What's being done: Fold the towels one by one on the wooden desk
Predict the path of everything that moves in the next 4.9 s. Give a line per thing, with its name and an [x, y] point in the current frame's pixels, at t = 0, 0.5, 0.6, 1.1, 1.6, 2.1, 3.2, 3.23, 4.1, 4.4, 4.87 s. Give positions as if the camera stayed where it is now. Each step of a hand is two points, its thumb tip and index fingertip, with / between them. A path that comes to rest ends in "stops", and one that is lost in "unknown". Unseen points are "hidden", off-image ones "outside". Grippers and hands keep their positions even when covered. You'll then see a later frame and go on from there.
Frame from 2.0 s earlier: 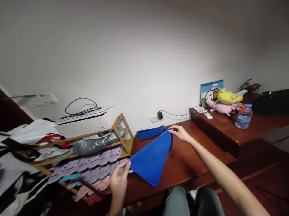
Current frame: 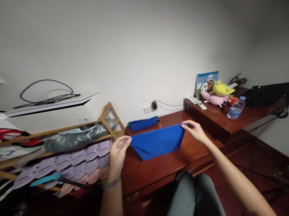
blue towel: [158, 142] [154, 145] [153, 146] [155, 146] [159, 146] [159, 152] [162, 150] stops
left hand: [131, 138]/[128, 137] [125, 141]/[121, 141] [124, 146]/[120, 145] [131, 136]/[129, 135] [152, 156]/[153, 150] [165, 173]/[165, 164] [158, 149]/[157, 143] [158, 149]/[157, 143] [168, 140]/[167, 135] [148, 144]/[145, 139] [147, 144]/[144, 139]
right hand: [182, 126]/[181, 125] [184, 125]/[184, 125] [186, 127]/[185, 127] [175, 122]/[175, 123] [164, 152]/[166, 146] [171, 149]/[169, 143] [175, 141]/[174, 138] [174, 141]/[174, 137] [169, 139]/[169, 133] [169, 139]/[170, 133] [172, 138]/[171, 133]

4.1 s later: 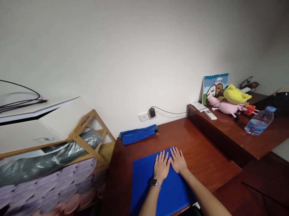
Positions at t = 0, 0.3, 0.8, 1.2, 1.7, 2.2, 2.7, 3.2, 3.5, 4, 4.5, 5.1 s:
left hand: [169, 160]/[168, 152] [144, 164]/[140, 156] [142, 164]/[139, 157] [171, 159]/[170, 151] [140, 169]/[138, 161] [141, 168]/[137, 161] [173, 167]/[170, 158] [140, 186]/[135, 176] [142, 185]/[136, 175] [161, 183]/[160, 170] [150, 194]/[145, 181] [142, 203]/[136, 188]
right hand: [171, 158]/[171, 149] [171, 157]/[172, 149] [174, 157]/[174, 148] [174, 157]/[173, 148] [174, 156]/[173, 148] [175, 159]/[175, 151] [177, 164]/[176, 154] [177, 164]/[176, 155] [180, 179]/[179, 167] [182, 184]/[181, 170] [183, 184]/[181, 171] [175, 166]/[176, 157]

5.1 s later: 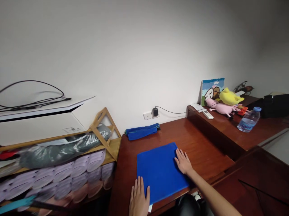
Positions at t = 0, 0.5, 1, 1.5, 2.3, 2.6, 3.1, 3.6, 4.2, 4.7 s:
blue towel: [162, 172] [162, 172] [162, 172] [162, 172] [162, 172] [162, 172] [162, 172] [162, 172] [168, 170] [175, 147]
left hand: [147, 189]/[142, 176] [153, 180]/[149, 168] [156, 160]/[152, 153] [149, 161]/[143, 155] [165, 153]/[164, 147] [140, 161]/[137, 155] [139, 160]/[140, 157] [143, 211]/[146, 197] [133, 181]/[135, 177] [128, 174]/[128, 170]
right hand: [176, 159]/[177, 151] [175, 158]/[176, 151] [176, 159]/[176, 151] [172, 150]/[173, 143] [172, 150]/[173, 143] [172, 150]/[173, 143] [185, 180]/[179, 175] [194, 194]/[186, 184] [172, 176]/[172, 166] [172, 155]/[174, 146]

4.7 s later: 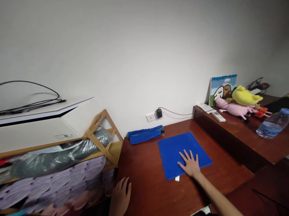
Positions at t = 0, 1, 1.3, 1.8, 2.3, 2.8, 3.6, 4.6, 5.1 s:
blue towel: [182, 153] [188, 133] stops
blue towel: [145, 135] [145, 135] [145, 136] [151, 164] [157, 185] [174, 206] outside outside outside
left hand: [130, 184]/[129, 178] [128, 187]/[129, 180] [128, 187]/[129, 180] [128, 185]/[129, 178] outside outside outside outside [107, 188]/[109, 181]
right hand: [179, 162]/[180, 152] [166, 143]/[164, 141] [156, 143]/[155, 137] [165, 208]/[158, 197] unknown

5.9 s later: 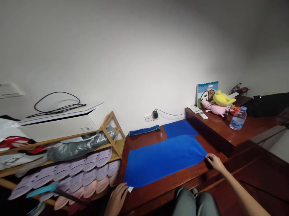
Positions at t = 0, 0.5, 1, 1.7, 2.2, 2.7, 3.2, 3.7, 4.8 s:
blue towel: [165, 159] [165, 169] stops
right hand: [206, 157]/[205, 158] [211, 167]/[210, 167] [193, 157]/[191, 153] [155, 158]/[154, 152] [190, 145]/[191, 140] [183, 144]/[184, 138] [161, 156]/[161, 149] [192, 143]/[194, 139] [193, 145]/[194, 140]

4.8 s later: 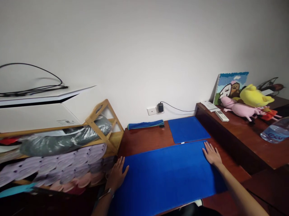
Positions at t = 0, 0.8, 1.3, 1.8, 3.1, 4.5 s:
left hand: [127, 166]/[124, 157] [127, 166]/[125, 157] [127, 166]/[125, 157] [134, 187]/[137, 174] [135, 166]/[135, 157] [135, 166]/[135, 157]
right hand: [203, 149]/[205, 143] [166, 156]/[166, 148] [203, 147]/[204, 141] [156, 186]/[156, 171] [164, 160]/[164, 150] [191, 151]/[191, 144]

